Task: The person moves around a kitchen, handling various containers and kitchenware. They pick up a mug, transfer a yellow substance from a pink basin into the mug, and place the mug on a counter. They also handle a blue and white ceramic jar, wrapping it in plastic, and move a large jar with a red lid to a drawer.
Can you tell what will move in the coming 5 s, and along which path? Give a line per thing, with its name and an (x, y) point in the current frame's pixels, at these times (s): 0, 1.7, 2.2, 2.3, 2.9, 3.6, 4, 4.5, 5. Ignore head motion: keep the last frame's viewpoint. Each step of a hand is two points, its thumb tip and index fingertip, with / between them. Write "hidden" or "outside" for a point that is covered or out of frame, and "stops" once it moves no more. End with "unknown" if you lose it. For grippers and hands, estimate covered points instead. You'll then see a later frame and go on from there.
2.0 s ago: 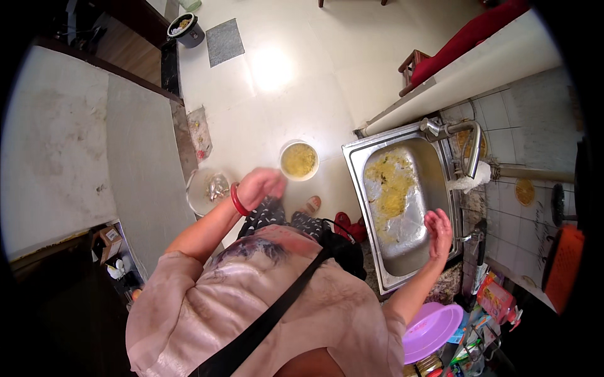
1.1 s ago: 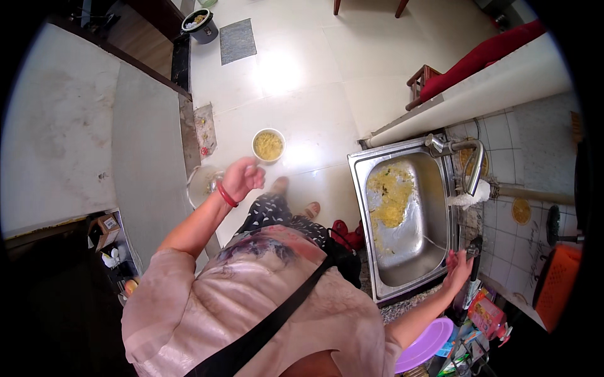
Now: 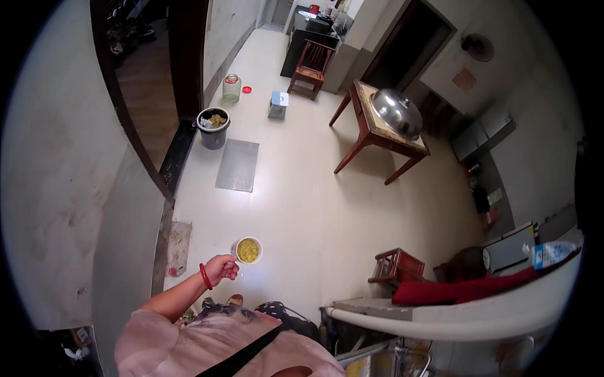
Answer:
white mug with yellow food: (248, 251) (278, 22) (262, 15) (263, 10) (273, 1) outside (297, 2) (308, 8) (311, 9)
left hand: (233, 258)/(224, 268) (256, 59)/(256, 61) (246, 44)/(246, 45) (248, 38)/(247, 39) (258, 22)/(258, 22) (280, 14)/(277, 14) (292, 18)/(289, 17) (304, 23)/(302, 22) (307, 23)/(306, 23)
right hand: (367, 355)/(369, 354) (330, 115)/(331, 117) (303, 71)/(303, 72) (303, 68)/(304, 70) (304, 61)/(305, 64) (292, 44)/(291, 46) (286, 42)/(285, 44) (268, 33)/(267, 33) (259, 27)/(257, 27)

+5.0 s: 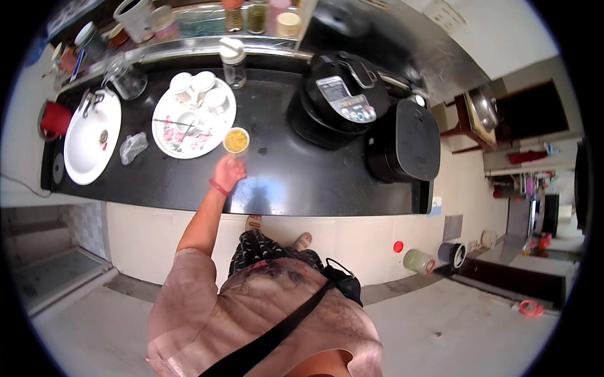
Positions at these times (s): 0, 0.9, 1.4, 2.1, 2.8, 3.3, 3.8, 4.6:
white mug with yellow food: (236, 141) (378, 195) hidden hidden hidden hidden hidden hidden
left hand: (230, 154)/(235, 159) (404, 232)/(402, 229) (469, 226)/(468, 223) (440, 190)/(436, 191) (495, 200)/(493, 199) (480, 193)/(479, 193) (507, 205)/(506, 204) (505, 208)/(504, 207)
right hand: (346, 306)/(344, 306) (374, 299)/(372, 299) (407, 299)/(405, 298) (464, 264)/(462, 264) (476, 254)/(474, 254) (498, 241)/(496, 241) (498, 246)/(497, 247) (512, 235)/(511, 236)

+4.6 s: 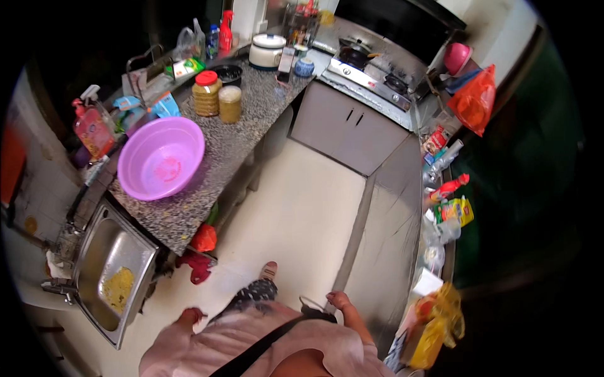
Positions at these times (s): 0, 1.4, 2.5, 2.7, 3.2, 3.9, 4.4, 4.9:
blue and white ceramic jar: (304, 67) (301, 68) (313, 72) (316, 86) (335, 165) (297, 343) outside hidden
left hand: (205, 313)/(201, 317) (297, 79)/(293, 80) (300, 75)/(297, 76) (303, 90)/(299, 91) (331, 191)/(319, 180) (297, 356)/(282, 356) outside unknown
right hand: (328, 295)/(328, 296) (313, 69)/(308, 71) (312, 71)/(305, 74) (308, 80)/(302, 85) (307, 157)/(312, 170) (259, 348)/(264, 349) outside outside

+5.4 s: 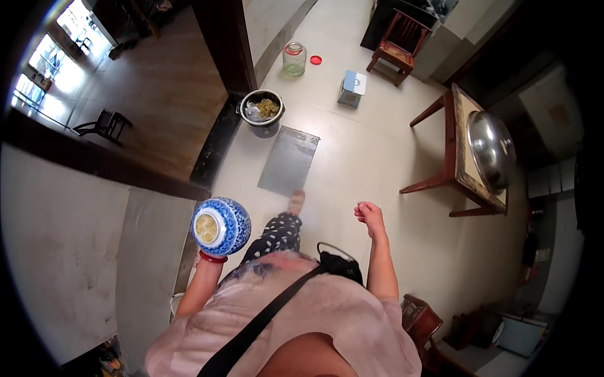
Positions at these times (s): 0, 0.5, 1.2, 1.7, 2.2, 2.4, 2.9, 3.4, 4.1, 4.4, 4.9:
blue and white ceramic jar: (221, 226) (279, 81) (304, 6) outside outside outside outside outside outside stops
left hand: (206, 220)/(218, 209) (264, 87)/(273, 83) (294, 10)/(297, 15) outside outside outside outside outside outside outside outside
right hand: (361, 209)/(358, 213) (394, 228)/(391, 232) (371, 51)/(372, 54) (384, 21)/(383, 23) outside outside outside outside outside stops

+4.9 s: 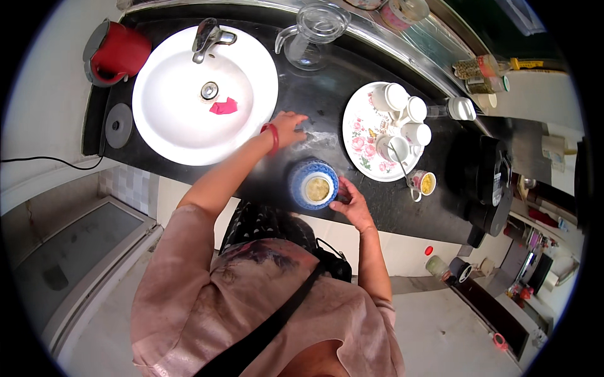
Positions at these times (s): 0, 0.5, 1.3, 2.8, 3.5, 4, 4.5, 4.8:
clear plastic wrap: (313, 140) (320, 138) (326, 201) (313, 189) (314, 191) (314, 183) (313, 177) (311, 180)
left hand: (300, 132)/(301, 123) (302, 126)/(306, 123) (283, 186)/(287, 185) (284, 174)/(293, 180) (273, 175)/(277, 186) (279, 154)/(280, 161) (288, 158)/(287, 159) (279, 167)/(280, 165)
right hand: (332, 205)/(341, 177) (361, 162)/(358, 153) (361, 208)/(348, 192) (338, 189)/(330, 194) (347, 194)/(340, 192) (346, 184)/(340, 180) (336, 164)/(334, 162) (334, 181)/(330, 182)

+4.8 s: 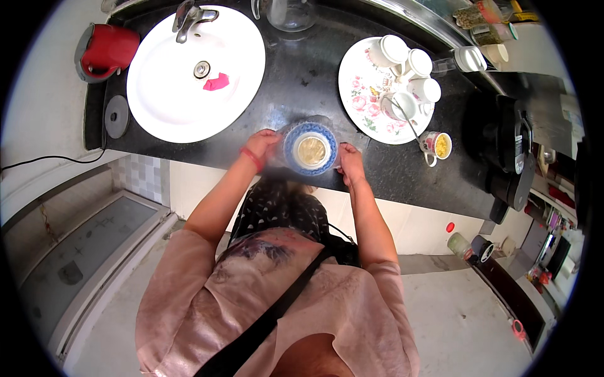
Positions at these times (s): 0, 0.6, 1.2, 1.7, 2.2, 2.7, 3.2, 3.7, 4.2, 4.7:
blue and white ceramic jar: (311, 149) (310, 149) (310, 146) (309, 142) (309, 142) (309, 141) (310, 121) (430, 5) (448, 3) outside
clear plastic wrap: (311, 146) (310, 149) (310, 147) (310, 142) (310, 142) (309, 141) (310, 121) (434, 0) outside outside
left hand: (277, 136)/(278, 134) (297, 174)/(299, 119) (302, 175)/(287, 123) (286, 177)/(274, 143) (292, 162)/(286, 157) (282, 163)/(273, 126) (291, 149)/(294, 100) (401, 12)/outside outside outside
right hand: (338, 147)/(334, 149) (337, 128)/(323, 121) (341, 148)/(334, 142) (338, 162)/(343, 148) (308, 169)/(310, 166) (320, 165)/(334, 134) (320, 151)/(344, 108) (434, 36)/(443, 12) (439, 8)/outside (449, 40)/(444, 32)

